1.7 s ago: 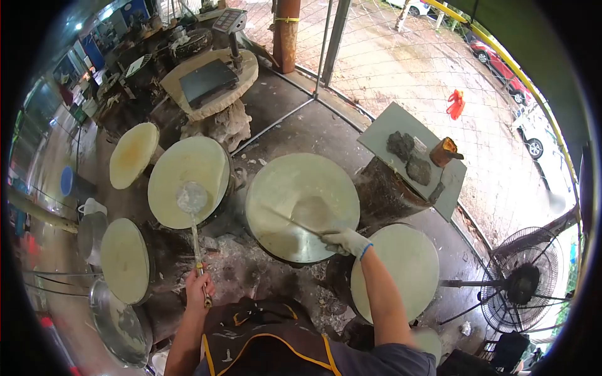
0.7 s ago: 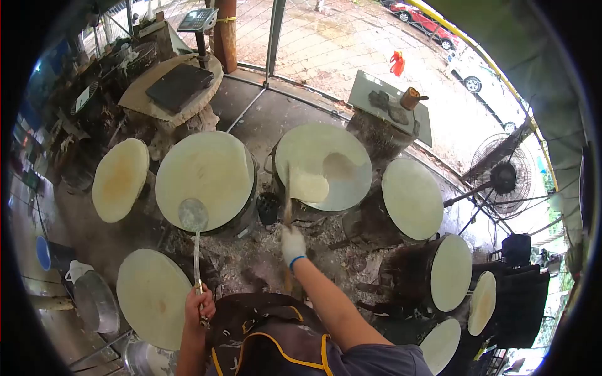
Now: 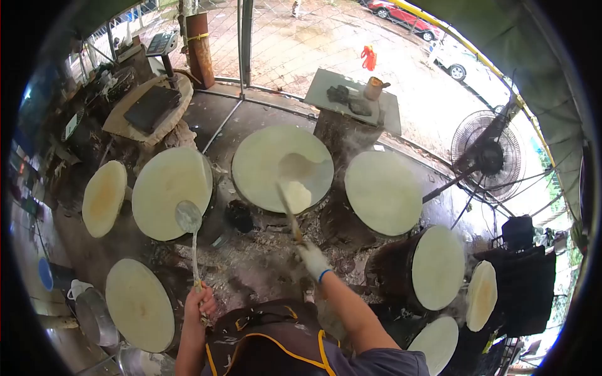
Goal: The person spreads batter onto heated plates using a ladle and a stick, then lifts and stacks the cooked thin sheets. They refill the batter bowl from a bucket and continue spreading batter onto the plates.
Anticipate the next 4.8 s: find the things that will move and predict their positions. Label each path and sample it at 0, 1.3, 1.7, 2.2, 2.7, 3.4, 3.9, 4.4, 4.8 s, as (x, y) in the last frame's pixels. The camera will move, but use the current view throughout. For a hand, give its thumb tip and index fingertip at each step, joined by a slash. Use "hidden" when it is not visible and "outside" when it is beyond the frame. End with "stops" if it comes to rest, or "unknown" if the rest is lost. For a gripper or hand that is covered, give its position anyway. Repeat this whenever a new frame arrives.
long-handled metal ladle: (195, 248) (248, 219) (264, 214) (268, 219) (278, 196) (186, 289) (130, 371) outside outside
flat wooden spreading stick: (294, 228) (331, 197) (322, 184) (321, 173) (300, 205) (264, 230) (131, 260) (106, 274) (135, 272)
thin round cooked sheet: (139, 305) (139, 305) (139, 305) (139, 305) (139, 305) (139, 305) (139, 307) (131, 314) (132, 298)
left hand: (202, 289)/(203, 285) (252, 260)/(252, 253) (268, 251)/(267, 246) (272, 247)/(273, 249) (292, 220)/(290, 222) (210, 310)/(211, 309) outside outside outside
right hand: (299, 246)/(300, 246) (328, 205)/(329, 201) (327, 189)/(326, 186) (327, 180)/(324, 176) (313, 223)/(309, 218) (269, 251)/(269, 248) (133, 272)/(139, 269) (112, 292)/(118, 286) (129, 274)/(132, 270)

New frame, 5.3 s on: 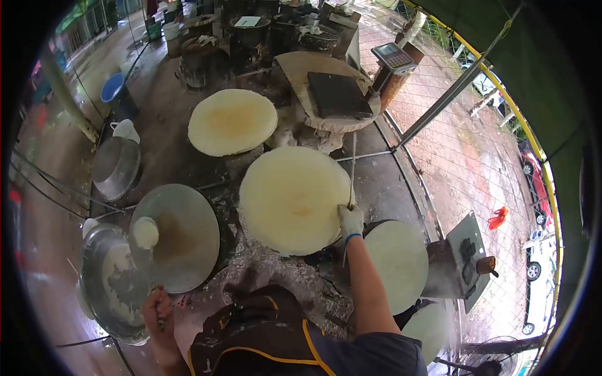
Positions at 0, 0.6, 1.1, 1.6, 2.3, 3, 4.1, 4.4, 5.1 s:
long-handled metal ladle: (150, 265) (145, 261) (124, 276) (117, 276) (108, 314) (102, 284) (69, 275) (40, 278) (103, 318)
flat wooden spreading stick: (352, 196) (354, 187) (287, 88) (201, 132) (123, 233) (115, 274) (90, 274) (57, 279) (158, 308)
thin round cooked sheet: (294, 200) (296, 193) (252, 146) (225, 113) (232, 122) stops
left hand: (156, 291)/(159, 285) (149, 290)/(153, 286) (134, 300)/(134, 297) (127, 294)/(130, 292) (118, 322)/(120, 324) (110, 295)/(112, 296) (78, 295)/(80, 296) (54, 298)/(55, 298) (115, 340)/(120, 340)
right hand: (340, 205)/(343, 206) (340, 189)/(342, 188) (272, 96)/(275, 96) (221, 133)/(220, 129) (132, 243)/(133, 241) (111, 273)/(114, 271) (90, 281)/(94, 277) (58, 284)/(61, 284) (165, 321)/(164, 309)

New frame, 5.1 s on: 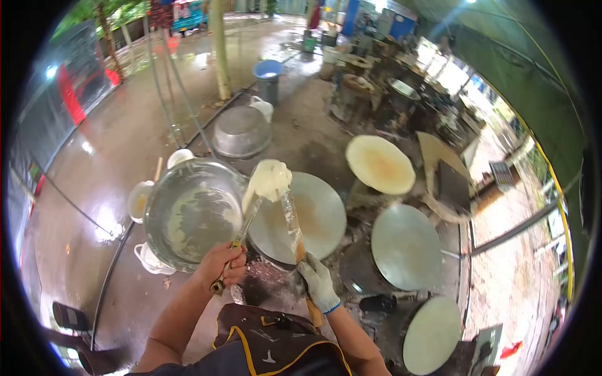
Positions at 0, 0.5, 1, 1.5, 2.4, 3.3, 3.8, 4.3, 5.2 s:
long-handled metal ladle: (248, 221) (426, 259) (432, 249) (426, 224) (404, 206) (419, 200) (383, 211) (370, 260) (378, 242)
flat wooden spreading stick: (300, 252) (409, 287) (430, 287) (430, 278) (425, 251) (431, 248) (419, 246) (412, 248) (412, 290)
left hand: (238, 247)/(244, 251) (416, 263)/(417, 270) (417, 260)/(415, 257) (405, 228)/(408, 225) (374, 207)/(386, 202) (403, 218)/(404, 220) (375, 244)/(373, 240) (355, 292)/(355, 282) (350, 266)/(354, 254)
right hand: (302, 264)/(299, 256) (403, 308)/(413, 297) (417, 293)/(423, 293) (421, 278)/(421, 279) (424, 260)/(423, 260) (433, 252)/(431, 251) (425, 251)/(418, 251) (426, 257)/(418, 256) (408, 298)/(405, 293)

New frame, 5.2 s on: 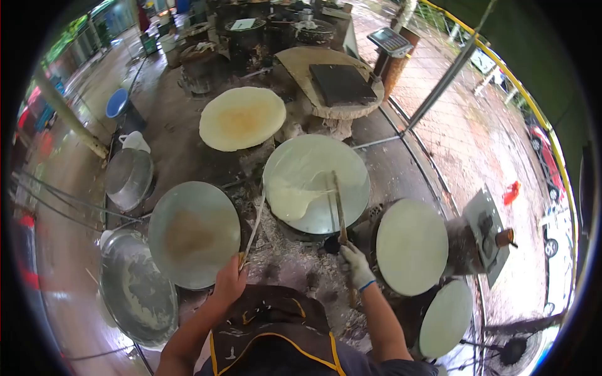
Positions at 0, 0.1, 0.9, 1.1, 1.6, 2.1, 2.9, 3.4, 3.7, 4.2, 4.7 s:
long-handled metal ladle: (257, 222) (242, 211) (153, 232) (169, 240) (263, 255) (288, 246) (287, 250) (292, 250) (296, 217) (293, 230) (196, 255)
flat wooden spreading stick: (343, 235) (305, 245) (287, 240) (303, 253) (347, 248) (361, 230) (357, 219) (359, 201) (360, 225) (357, 219) (287, 244)
left hand: (244, 268)/(239, 254) (230, 264)/(226, 253) (158, 281)/(161, 270) (172, 290)/(177, 280) (268, 308)/(270, 295) (285, 297)/(288, 286) (280, 284)/(283, 280) (289, 279)/(290, 280) (304, 253)/(298, 252) (293, 272)/(295, 269) (221, 299)/(218, 294)
right hand: (343, 248)/(339, 241) (305, 255)/(303, 249) (284, 256)/(284, 254) (299, 251)/(296, 251) (352, 262)/(352, 258) (367, 247)/(368, 243) (355, 228)/(358, 222) (362, 205)/(358, 200) (362, 238)/(359, 233) (355, 234)/(355, 226) (295, 263)/(294, 250)

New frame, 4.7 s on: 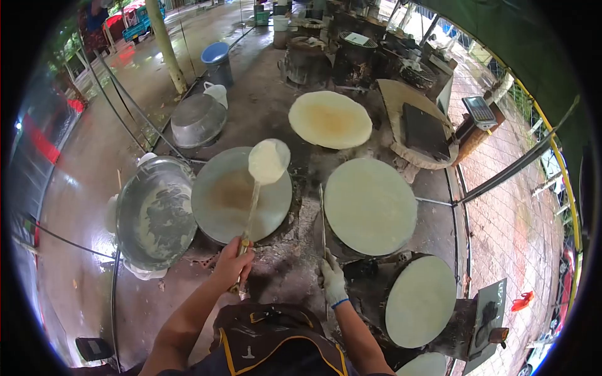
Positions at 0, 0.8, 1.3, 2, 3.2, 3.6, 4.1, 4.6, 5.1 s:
long-handled metal ladle: (254, 205) (223, 167) (208, 169) (173, 179) (143, 239) (147, 246) (148, 250) (124, 260) (120, 263)
flat wooden spreading stick: (325, 243) (264, 214) (242, 194) (225, 191) (255, 184) (262, 195) (254, 209) (189, 250) (212, 259)
left hand: (253, 253)/(252, 248) (207, 195)/(209, 183) (183, 196)/(190, 178) (158, 212)/(158, 198) (156, 262)/(156, 259) (160, 271)/(160, 267) (156, 277)/(158, 271) (125, 287)/(128, 283) (121, 290)/(125, 286)
right hand: (324, 262)/(328, 251) (259, 227)/(268, 223) (240, 200)/(247, 198) (231, 198)/(235, 197) (255, 180)/(252, 183) (264, 190)/(264, 195) (260, 213)/(259, 210) (189, 253)/(191, 251) (202, 267)/(207, 265)

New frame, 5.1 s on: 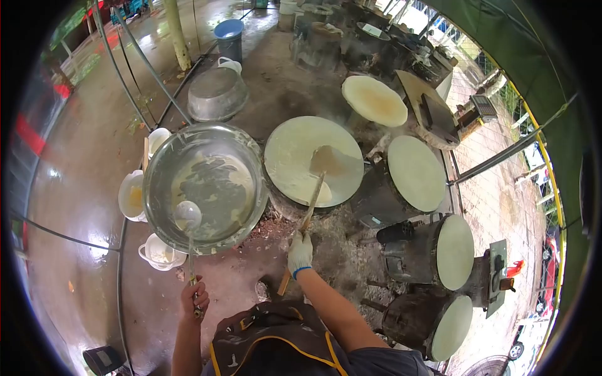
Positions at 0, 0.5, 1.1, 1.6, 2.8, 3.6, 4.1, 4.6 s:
long-handled metal ladle: (191, 246) (244, 235) (313, 215) (295, 209) (308, 209) (316, 198) (302, 210) (221, 224)
flat wooden spreading stick: (306, 224) (335, 223) (352, 224) (362, 185) (363, 170) (338, 218) (348, 210) (280, 208)
left hand: (196, 283)/(200, 276) (251, 276)/(253, 266) (321, 253)/(320, 245) (300, 247)/(301, 240) (313, 241)/(310, 237) (331, 224)/(325, 224) (312, 232)/(310, 230) (233, 233)/(233, 236)
right hand: (297, 233)/(297, 232) (340, 237)/(340, 237) (368, 234)/(363, 231) (367, 197)/(367, 187) (366, 173)/(363, 169) (343, 226)/(339, 224) (350, 215)/(346, 208) (284, 220)/(280, 202)

